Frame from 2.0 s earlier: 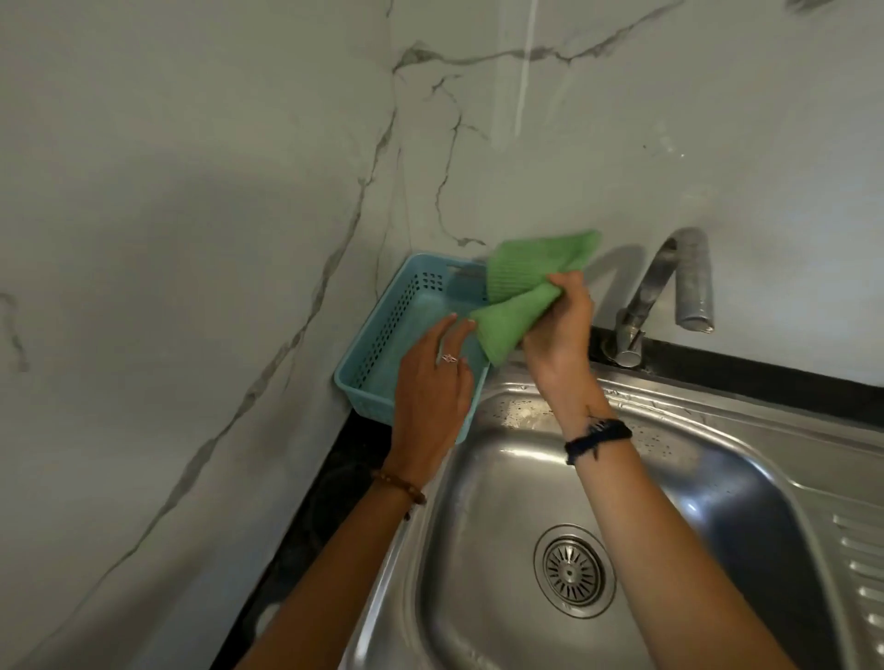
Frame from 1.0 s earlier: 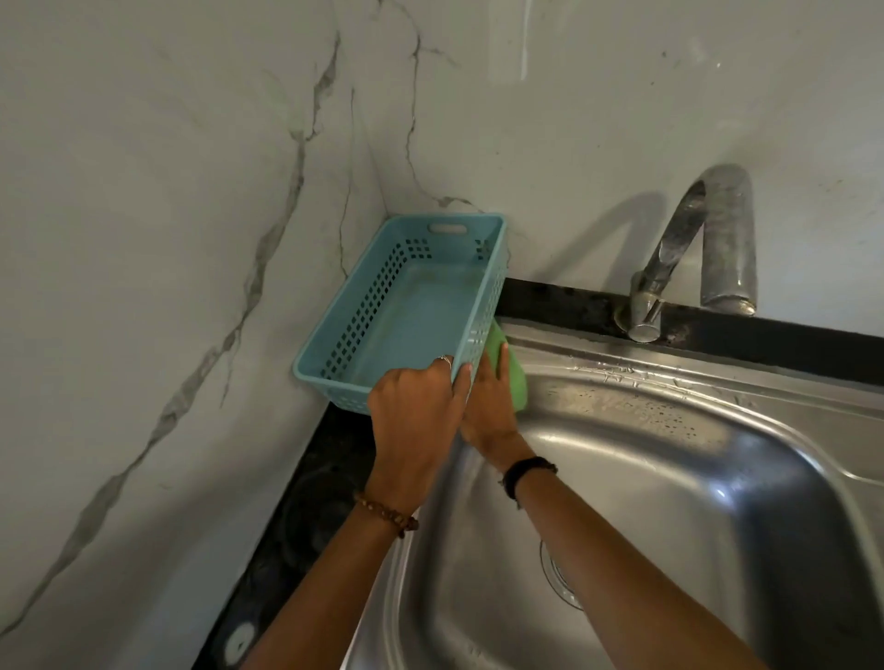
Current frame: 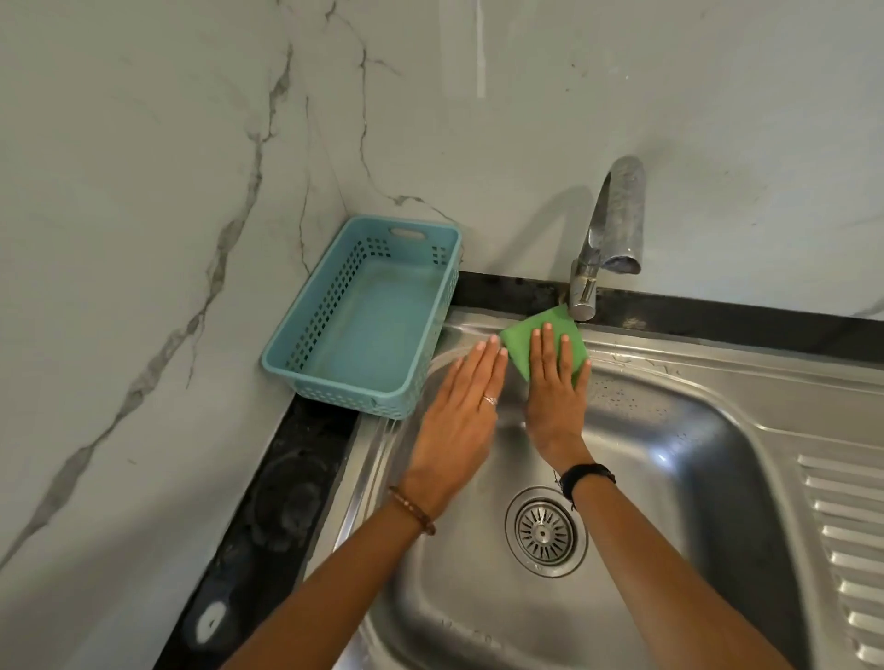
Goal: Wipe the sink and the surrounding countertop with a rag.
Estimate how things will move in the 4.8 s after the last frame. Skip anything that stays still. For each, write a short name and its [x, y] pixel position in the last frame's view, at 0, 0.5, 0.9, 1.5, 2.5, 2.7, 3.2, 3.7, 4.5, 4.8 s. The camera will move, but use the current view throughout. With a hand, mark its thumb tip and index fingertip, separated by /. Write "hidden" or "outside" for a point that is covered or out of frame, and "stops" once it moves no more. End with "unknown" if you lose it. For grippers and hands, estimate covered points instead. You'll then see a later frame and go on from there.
green cleaning cloth: [544, 343] [531, 350] [563, 350] [587, 367] [637, 374] [672, 383] [749, 448] [782, 551] outside outside
left hand: [480, 424]/[488, 348] [471, 385]/[469, 325] [473, 383]/[470, 323] [478, 394]/[493, 328] [555, 402]/[573, 348] [553, 397]/[573, 346] [573, 403]/[576, 354] [763, 496]/[769, 494] outside [762, 396]/[747, 400]
right hand: [545, 386]/[540, 327] [486, 386]/[483, 319] [530, 372]/[521, 326] [555, 373]/[553, 330] [603, 378]/[618, 330] [632, 382]/[657, 335] [781, 393]/[754, 396] [859, 512]/[769, 474] outside/[862, 504] outside

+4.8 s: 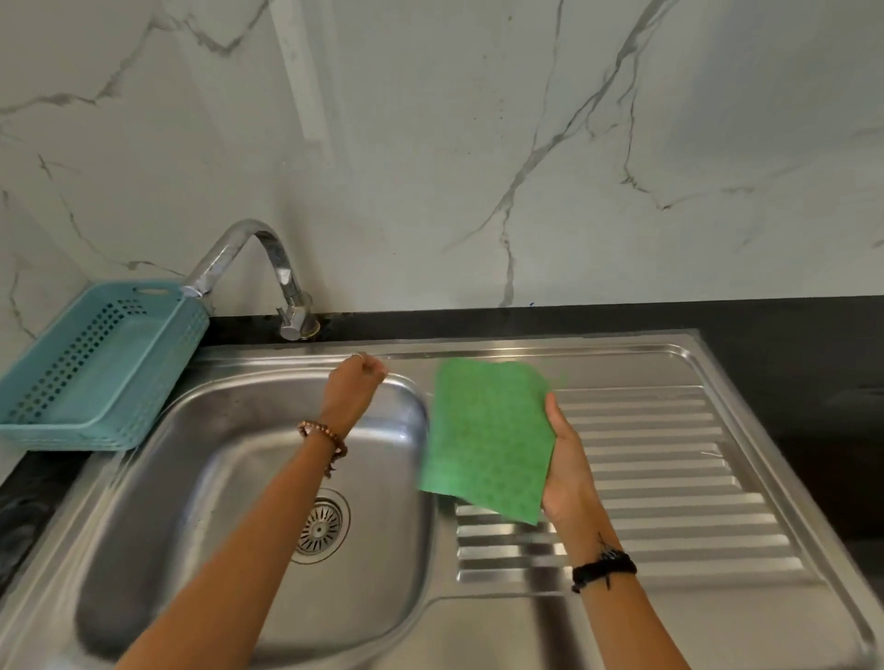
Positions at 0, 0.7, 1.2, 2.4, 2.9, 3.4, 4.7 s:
green cleaning cloth: [488, 437] [445, 367] [435, 361] [450, 377] [591, 381] [501, 378] [672, 368]
left hand: [382, 368]/[383, 374] [379, 399]/[369, 351] [361, 400]/[365, 350] [397, 400]/[391, 353] [468, 402]/[442, 363] [473, 408]/[443, 363] [605, 434]/[569, 381]
right hand: [543, 395]/[498, 404] [391, 392]/[390, 360] [378, 358]/[405, 325] [410, 389]/[401, 357] [562, 374]/[563, 349] [470, 380]/[463, 355] [653, 364]/[658, 338]

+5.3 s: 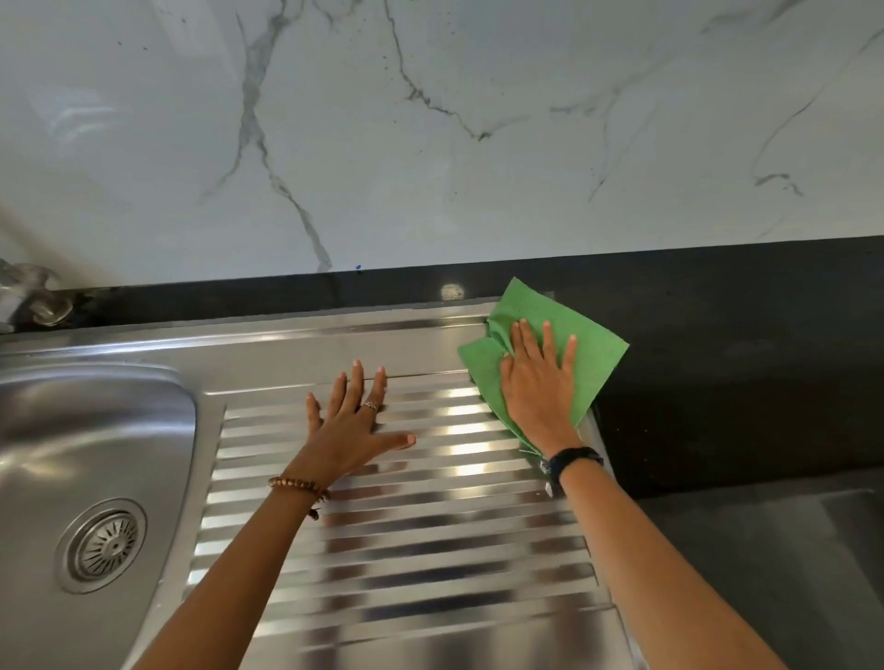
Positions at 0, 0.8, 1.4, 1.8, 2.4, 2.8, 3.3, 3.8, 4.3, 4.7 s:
green cleaning cloth: [543, 359] [551, 400] [345, 412] [232, 420] [346, 437] [520, 427] [560, 475] [384, 459] [241, 477] [327, 491]
left hand: [416, 434]/[375, 362] [350, 464]/[302, 405] [265, 532]/[200, 467] [238, 562]/[166, 497] [294, 600]/[245, 507] [381, 627]/[352, 511] [358, 645]/[328, 516] [259, 663]/[189, 556] outside/[162, 570] outside/[237, 595]
right hand: [505, 354]/[517, 322] [509, 385]/[527, 353] [300, 412]/[321, 373] [180, 440]/[183, 398] [307, 448]/[310, 405] [486, 427]/[490, 388] [524, 474]/[539, 432] [340, 459]/[356, 415] [189, 505]/[191, 459] [289, 513]/[283, 464]

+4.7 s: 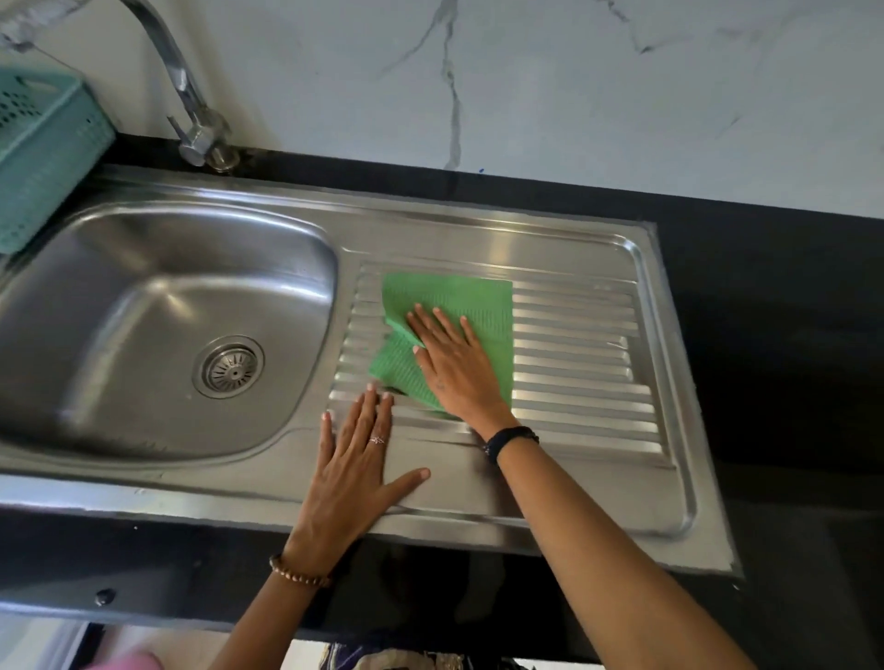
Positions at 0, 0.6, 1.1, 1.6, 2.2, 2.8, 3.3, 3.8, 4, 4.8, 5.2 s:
green cleaning cloth: [446, 338] [641, 370] [628, 376] [371, 346] [407, 383] [651, 434] [517, 409] [350, 400] [391, 416] [647, 458] [616, 479]
left hand: [432, 470]/[382, 388] [524, 486]/[492, 438] [440, 486]/[409, 402] [334, 475]/[296, 401] [379, 509]/[374, 433] [455, 537]/[452, 469] [373, 550]/[359, 448] [329, 518]/[309, 459] [367, 533]/[356, 474] [462, 556]/[469, 492] [410, 532]/[420, 481]
right hand: [416, 347]/[412, 312] [612, 366]/[619, 334] [587, 367]/[601, 338] [326, 353]/[331, 319] [377, 399]/[368, 358] [613, 433]/[617, 391] [485, 409]/[482, 371] [317, 428]/[301, 388] [367, 439]/[349, 400] [635, 481]/[640, 436] [586, 498]/[592, 454]

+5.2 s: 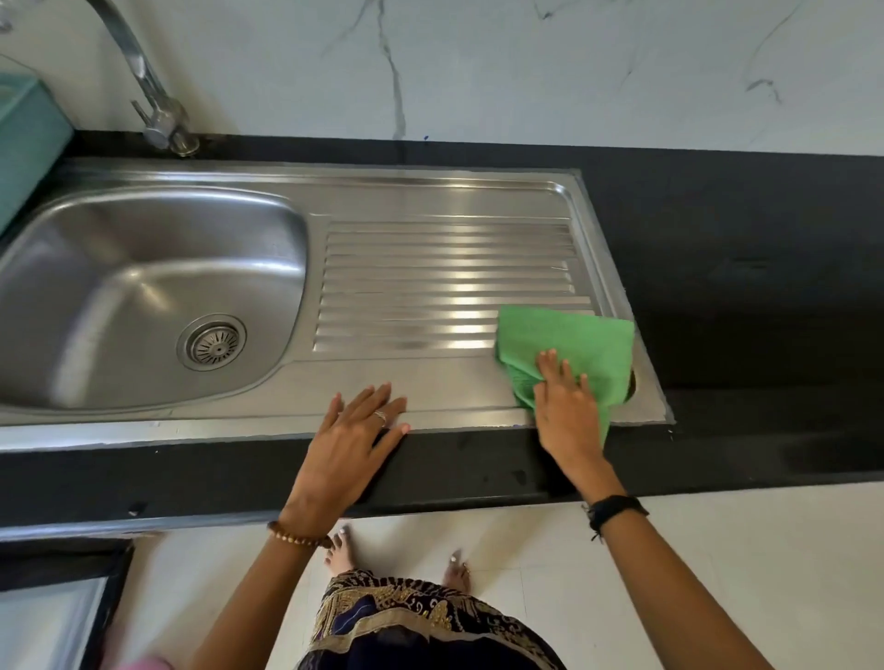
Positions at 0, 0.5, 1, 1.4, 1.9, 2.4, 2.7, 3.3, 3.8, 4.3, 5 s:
green cleaning cloth: [566, 362] [315, 354] [537, 362] [585, 383] [333, 382] [237, 378] [234, 385] [41, 423] [30, 427] outside outside
left hand: [401, 421]/[405, 384] [310, 430]/[249, 374] [344, 422]/[319, 374] [343, 424]/[323, 378] [208, 441]/[189, 396] [67, 439]/[60, 391] outside/[24, 396] [8, 434]/outside outside outside outside
right hand: [544, 381]/[546, 348] [302, 386]/[282, 356] [539, 390]/[515, 360] [578, 394]/[568, 367] [318, 408]/[314, 376] [218, 421]/[214, 372] [242, 437]/[216, 393] [68, 445]/[18, 412] [69, 450]/[6, 422] outside outside

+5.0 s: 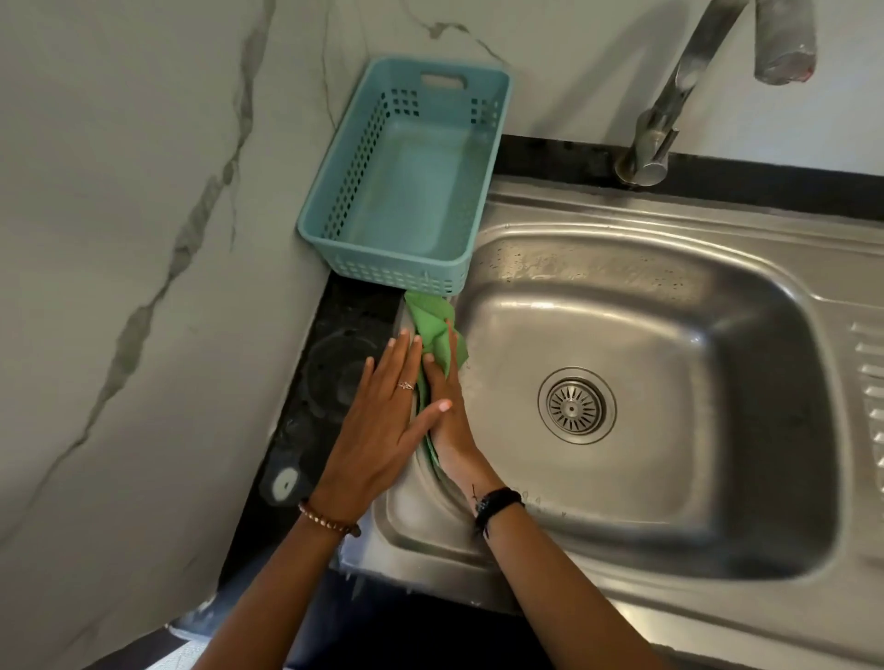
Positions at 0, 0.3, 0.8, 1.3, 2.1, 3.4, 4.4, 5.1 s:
green cleaning cloth: [435, 345] [462, 309] [554, 251] [544, 232] [686, 271] [755, 446] [782, 482] [766, 548]
left hand: [450, 399]/[415, 332] [460, 377]/[437, 322] [474, 347]/[468, 317] [461, 322]/[468, 264] [559, 375]/[571, 294] [606, 535]/[597, 445] [588, 576]/[576, 470] [541, 543]/[534, 471]
right hand: [425, 359]/[439, 328] [456, 295]/[450, 278] [563, 242]/[571, 238] [498, 244]/[504, 203] [667, 290]/[648, 229] [737, 465]/[734, 434] [761, 502]/[780, 507] [712, 545]/[744, 580]

